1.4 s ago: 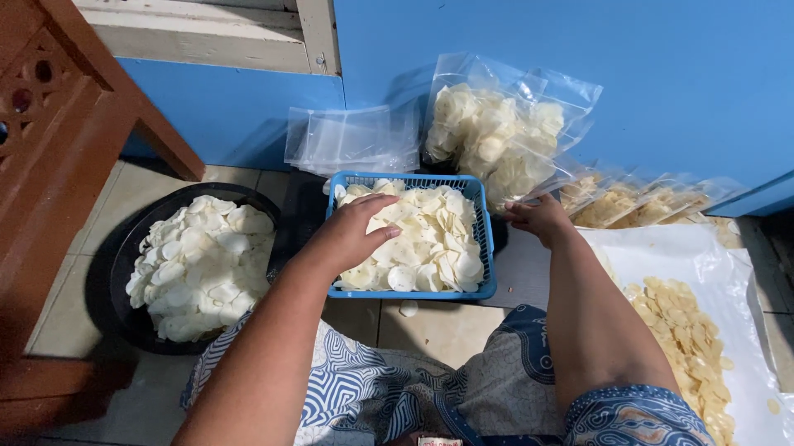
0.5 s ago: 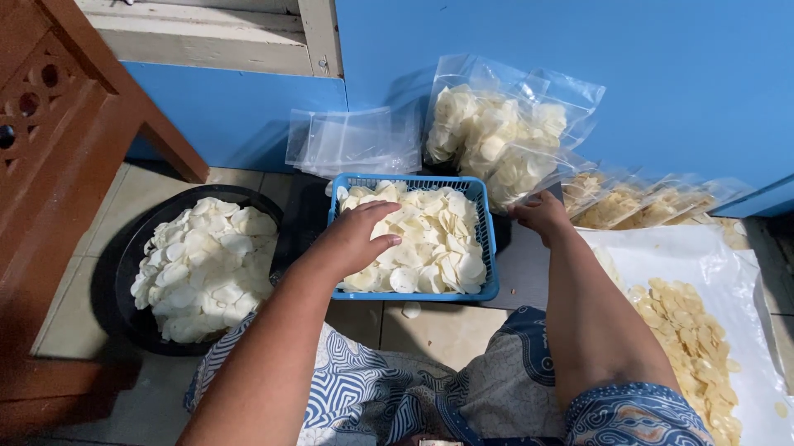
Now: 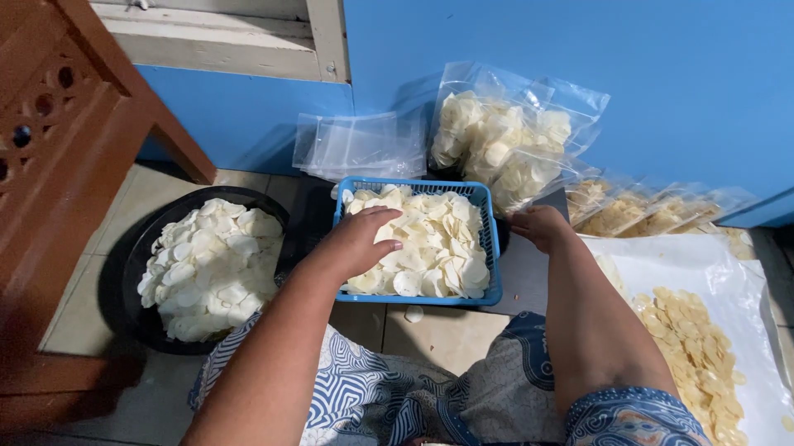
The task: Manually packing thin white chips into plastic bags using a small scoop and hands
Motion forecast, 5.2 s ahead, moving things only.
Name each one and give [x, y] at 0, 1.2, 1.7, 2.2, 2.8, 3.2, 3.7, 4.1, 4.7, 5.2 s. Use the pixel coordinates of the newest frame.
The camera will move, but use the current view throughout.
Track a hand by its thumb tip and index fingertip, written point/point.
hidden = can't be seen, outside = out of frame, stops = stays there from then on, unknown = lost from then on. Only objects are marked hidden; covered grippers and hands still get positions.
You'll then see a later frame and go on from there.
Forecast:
clear plastic zip bag: [362, 145] [362, 145] [350, 133] [399, 151] [418, 153] [450, 160] [406, 135] [411, 128] [472, 170] [468, 198]
left hand: [397, 244]/[401, 215] [303, 153]/[280, 147] [307, 142]/[304, 140] [404, 192]/[394, 187] [431, 211]/[406, 155] [407, 201]/[420, 158] [387, 185]/[394, 139] [414, 194]/[418, 142] [471, 218]/[431, 156] [489, 218]/[423, 173]
right hand: [512, 215]/[526, 211] [513, 223]/[517, 215] [487, 213]/[488, 207] [412, 172]/[417, 155] [424, 177]/[426, 181] [418, 190]/[425, 191] [434, 187]/[455, 183] [419, 186]/[410, 151] [449, 154]/[450, 101] [424, 155]/[425, 123]

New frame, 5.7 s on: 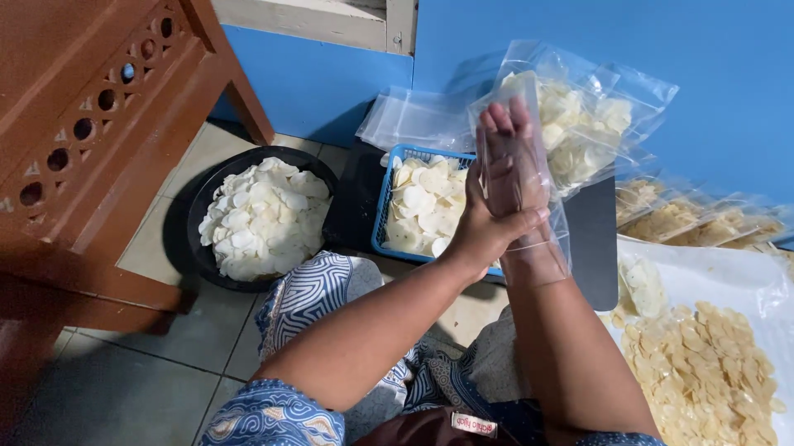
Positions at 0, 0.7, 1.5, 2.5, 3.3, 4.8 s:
clear plastic zip bag: [521, 176] [529, 193] [512, 196] [476, 171] [481, 178] [530, 188]
left hand: [550, 212]/[488, 158] [537, 193]/[486, 144] [456, 141]/[452, 105] [410, 138]/[441, 125] [499, 177]/[464, 133] [558, 217]/[509, 170]
right hand: [525, 124]/[513, 99] [519, 148]/[499, 115] [493, 154]/[469, 103] [436, 189]/[449, 128] [457, 170]/[460, 131] [530, 134]/[518, 91]

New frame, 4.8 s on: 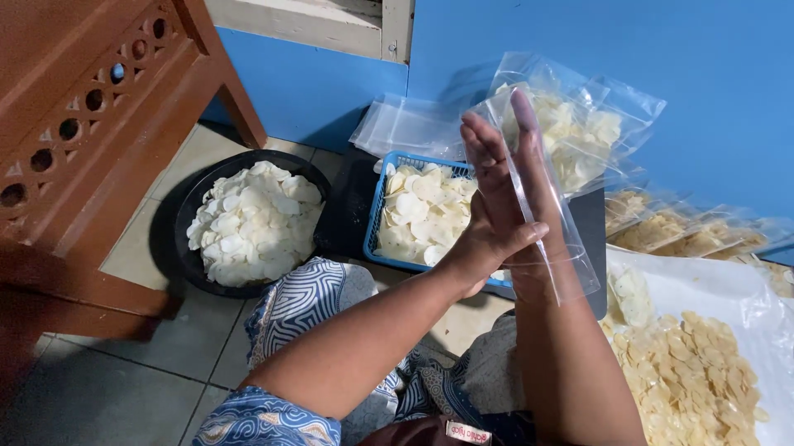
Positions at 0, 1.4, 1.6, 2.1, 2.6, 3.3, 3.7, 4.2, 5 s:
clear plastic zip bag: [531, 192] [499, 208] [489, 215] [484, 214] [482, 211] [363, 118] [461, 149] [469, 139] [447, 165]
left hand: [560, 221]/[509, 173] [403, 133]/[447, 113] [412, 189]/[458, 100] [431, 158]/[456, 106] [444, 160]/[455, 105] [319, 98]/[290, 93] [494, 225]/[423, 116] [432, 143]/[411, 94] [474, 184]/[426, 117]
right hand: [532, 138]/[520, 96] [471, 187]/[460, 132] [446, 210]/[440, 157] [446, 198]/[483, 131] [444, 186]/[485, 123] [481, 186]/[462, 143] [506, 164]/[501, 158] [574, 128]/[568, 125] [466, 168]/[466, 169]

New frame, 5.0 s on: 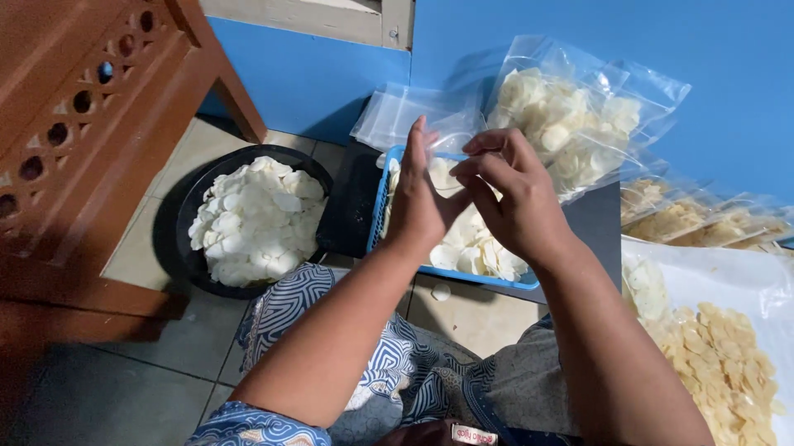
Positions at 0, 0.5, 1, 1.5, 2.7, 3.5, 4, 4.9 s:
clear plastic zip bag: [447, 167] [440, 149] [415, 141] [337, 142] [358, 139] [379, 144] [394, 137] [421, 154]
blue plastic basket of chips: [455, 217] [455, 217] [455, 217] [455, 217] [466, 220] [469, 223] stops
left hand: [475, 186]/[424, 116] [446, 175]/[407, 111] [452, 172]/[356, 84] [365, 154]/[306, 97] [386, 160]/[318, 90] [399, 167]/[354, 105] [412, 179]/[364, 105] [423, 200]/[403, 119]
right hand: [466, 172]/[466, 173] [473, 174]/[470, 131] [460, 174]/[462, 142] [474, 214]/[484, 201] [464, 276]/[483, 263] [455, 281]/[475, 279] [452, 205]/[443, 189] [456, 139]/[458, 134]

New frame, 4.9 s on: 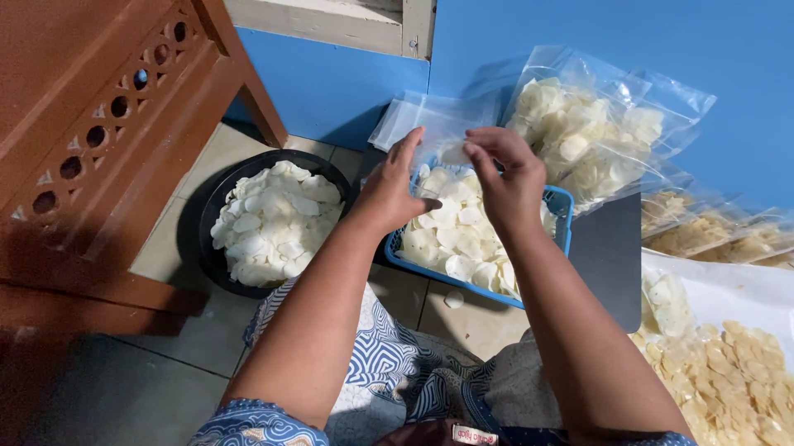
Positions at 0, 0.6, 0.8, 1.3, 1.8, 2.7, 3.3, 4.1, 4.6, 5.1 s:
clear plastic zip bag: [437, 161] [409, 144] [409, 145] [423, 153] [434, 158] [432, 160] [428, 159] [417, 152] [433, 163] [429, 160]
left hand: [438, 206]/[419, 127] [427, 175]/[384, 115] [429, 178]/[386, 117] [430, 194]/[400, 123] [434, 199]/[411, 124] [433, 200]/[407, 128] [429, 197]/[404, 128] [427, 193]/[394, 126] [432, 207]/[411, 132] [429, 200]/[406, 130]
right hand: [470, 147]/[472, 142] [454, 228]/[447, 202] [456, 230]/[456, 205] [498, 151]/[499, 147] [487, 143]/[485, 142] [493, 143]/[499, 143] [476, 169]/[474, 165] [481, 209]/[479, 210] [504, 143]/[516, 134] [483, 167]/[479, 160]

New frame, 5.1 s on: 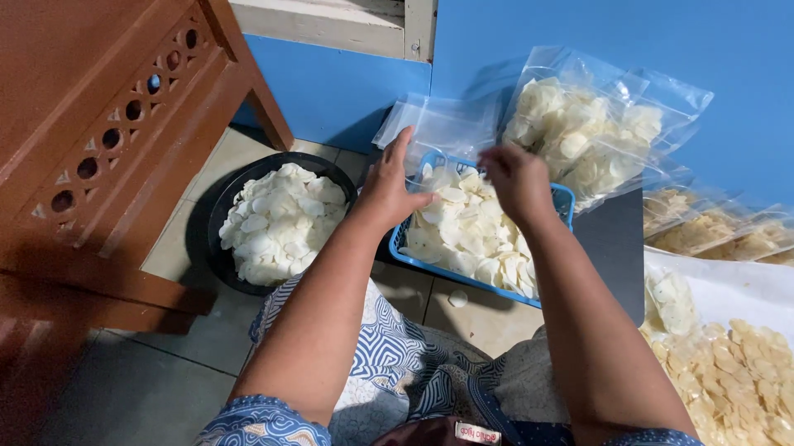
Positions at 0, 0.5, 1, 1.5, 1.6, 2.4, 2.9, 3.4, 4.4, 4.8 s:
clear plastic zip bag: [432, 157] [418, 154] [439, 161] [421, 152] [416, 151] [413, 151] [414, 148] [410, 144] [439, 163] [432, 163]
thin white chip: hidden hidden hidden hidden hidden hidden [487, 209] [497, 195] [472, 146] hidden
left hand: [431, 197]/[408, 128] [431, 197]/[401, 128] [436, 207]/[419, 133] [427, 188]/[395, 125] [429, 186]/[393, 125] [427, 182]/[389, 125] [428, 180]/[390, 120] [426, 181]/[388, 118] [440, 201]/[418, 127] [438, 198]/[411, 128]
right hand: [484, 164]/[480, 157] [475, 217]/[472, 210] [489, 134]/[489, 123] [469, 182]/[463, 168] [455, 200]/[448, 171] [462, 210]/[452, 192] [501, 206]/[503, 203] [520, 196]/[518, 194] [485, 140]/[478, 133] [472, 233]/[478, 213]

